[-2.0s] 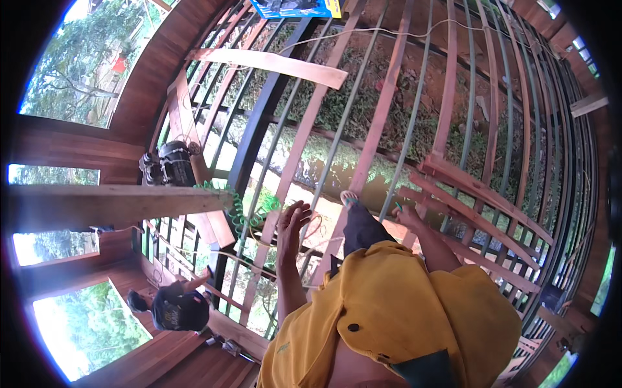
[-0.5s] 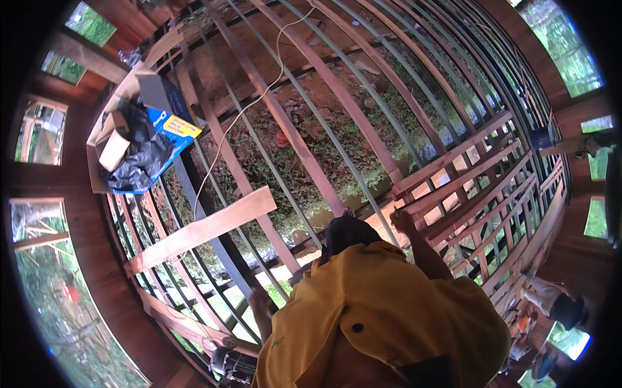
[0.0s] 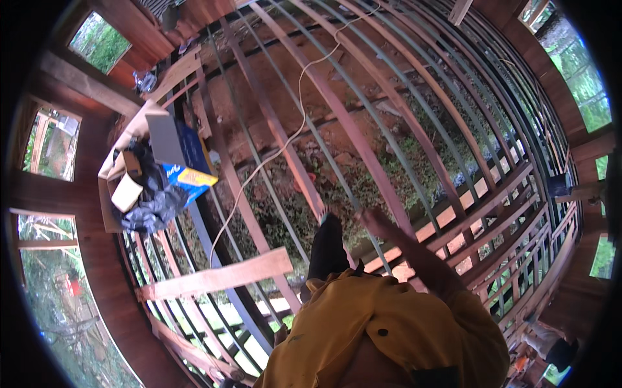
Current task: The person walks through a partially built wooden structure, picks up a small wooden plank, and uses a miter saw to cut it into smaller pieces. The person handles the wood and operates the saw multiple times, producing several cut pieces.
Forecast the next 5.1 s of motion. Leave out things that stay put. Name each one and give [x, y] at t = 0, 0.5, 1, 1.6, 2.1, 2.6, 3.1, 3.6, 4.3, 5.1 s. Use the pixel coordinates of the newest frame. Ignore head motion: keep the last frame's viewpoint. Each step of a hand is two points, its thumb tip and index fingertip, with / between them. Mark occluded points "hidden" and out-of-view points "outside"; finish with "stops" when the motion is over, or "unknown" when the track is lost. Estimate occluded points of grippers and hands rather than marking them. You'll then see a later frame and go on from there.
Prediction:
green pencil: [359, 215] hidden hidden hidden hidden outside outside outside outside outside
left hand: [280, 317]/[285, 318] [248, 112]/[255, 116] [273, 126]/[277, 130] [280, 41]/[282, 47] [291, 19]/[290, 23] [306, 16]/[307, 19] outside outside outside outside
right hand: [356, 218]/[361, 217] [403, 183]/[402, 188] [380, 76]/[384, 83] [377, 30]/[381, 35] [373, 19]/[377, 20] outside outside outside outside outside

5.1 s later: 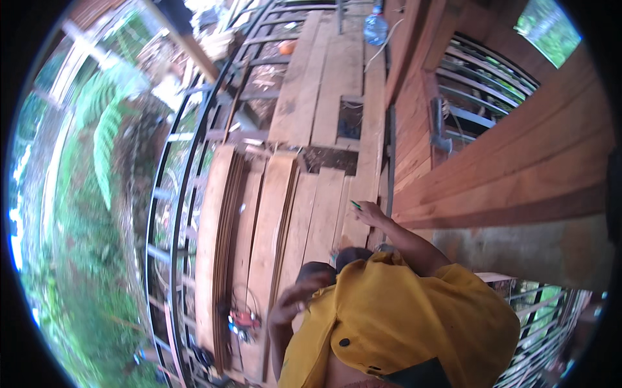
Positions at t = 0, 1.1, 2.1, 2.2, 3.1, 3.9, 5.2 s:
green pencil: [357, 206] [357, 51] [347, 25] [344, 17] outside outside outside
left hand: [304, 309]/[321, 288] outside outside outside outside outside outside
right hand: [350, 208]/[355, 212] [352, 49]/[355, 56] [343, 25]/[345, 29] [341, 17]/[343, 20] outside outside outside

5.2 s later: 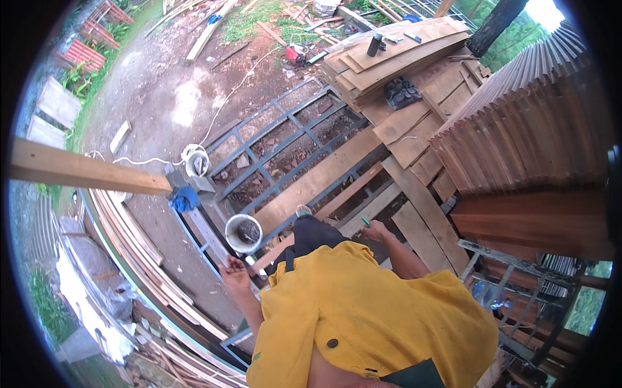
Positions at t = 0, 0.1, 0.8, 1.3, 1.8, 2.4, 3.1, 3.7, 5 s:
green pencil: [366, 222] [358, 211] [315, 173] [267, 136] [201, 104] [194, 95] [105, 103] hidden [74, 115]
left hand: [218, 265]/[226, 258] [221, 254]/[227, 256] [169, 216]/[171, 214] [150, 179]/[154, 178] [194, 181]/[196, 184] [123, 142]/[125, 143] [126, 156]/[129, 154] [86, 144]/[87, 144] [72, 144]/[72, 143]
right hand: [361, 228]/[365, 232] [352, 217]/[355, 221] [310, 176]/[315, 183] [263, 138]/[267, 144] [198, 107]/[201, 109] [192, 99]/[197, 98] [104, 106]/[106, 105] [114, 101]/[116, 99] [74, 117]/[75, 116]

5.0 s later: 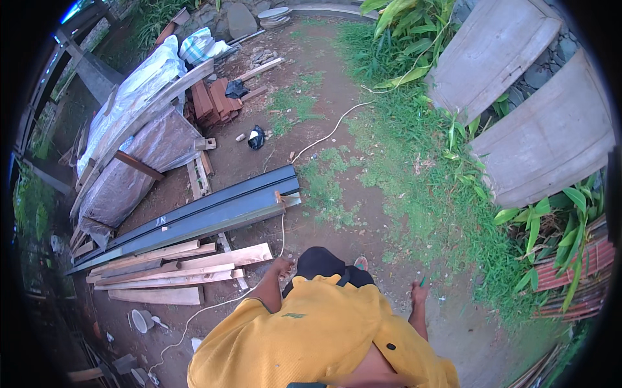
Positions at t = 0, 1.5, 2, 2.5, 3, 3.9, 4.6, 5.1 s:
green pencil: [423, 282] [291, 51] [251, 82] [239, 115] [239, 110] hidden [306, 69] [324, 107]
small thin reddish-brown wooden plank: hidden [223, 95] [223, 95] [223, 95] [224, 96] [252, 53] [307, 85] [373, 142]
left hand: [294, 263]/[292, 268] [250, 95]/[252, 103] [265, 80]/[254, 89] [258, 80]/[250, 89] [259, 80]/[252, 89] [274, 83]/[270, 93] [327, 96]/[316, 109] [364, 137]/[363, 140]
right hand: [414, 280]/[412, 287] [287, 54]/[292, 57] [248, 85]/[250, 87] [237, 117]/[237, 118] [233, 111]/[233, 112] [260, 55]/[260, 55] [308, 74]/[311, 76] [335, 114]/[340, 112]

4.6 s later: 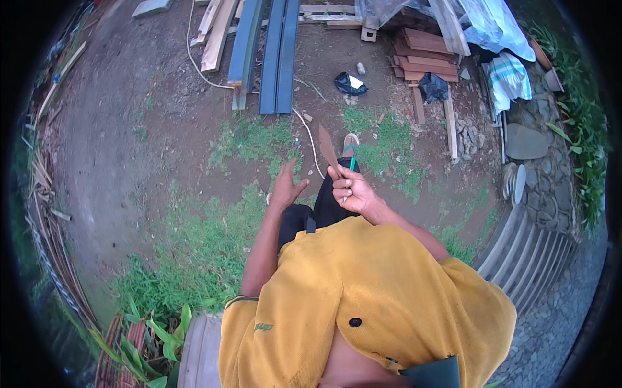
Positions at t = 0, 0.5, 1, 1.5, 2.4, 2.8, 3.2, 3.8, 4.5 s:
green pencil: [352, 165] [199, 152] [120, 101] [152, 80] [95, 16] [120, 16] [134, 2] hidden outside
small thin reddish-brown wooden plank: [331, 158] [189, 205] [108, 181] [104, 166] [72, 97] [71, 71] hidden [84, 20] hidden
left hand: [307, 181]/[293, 157] [188, 195]/[196, 193] [113, 169]/[119, 179] [104, 168]/[114, 175] [76, 94]/[80, 102] [74, 67]/[78, 75] unknown
right hand: [342, 165]/[334, 167] [188, 164]/[194, 173] [114, 115]/[121, 116] [146, 90]/[154, 90] [92, 22]/[94, 22] [118, 18]/[120, 19] [127, 8]/[130, 9] unknown

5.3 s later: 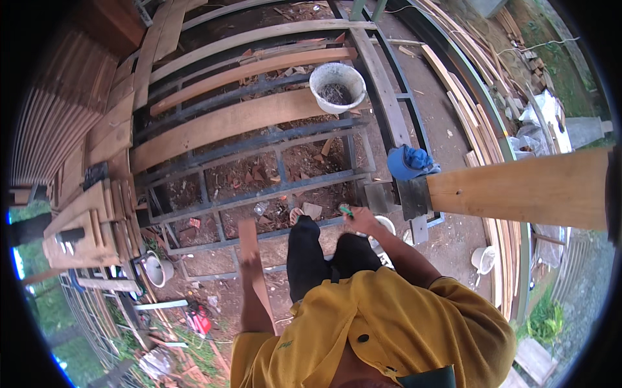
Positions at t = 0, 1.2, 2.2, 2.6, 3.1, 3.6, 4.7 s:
green pencil: [346, 211] outside outside outside outside outside outside
small thin reddish-brown wooden plank: [253, 272] [177, 92] outside outside outside outside hidden
left hand: [255, 258]/[252, 250] [177, 84]/[181, 98] outside outside outside unknown
right hand: [347, 217]/[350, 216] outside outside outside outside outside outside

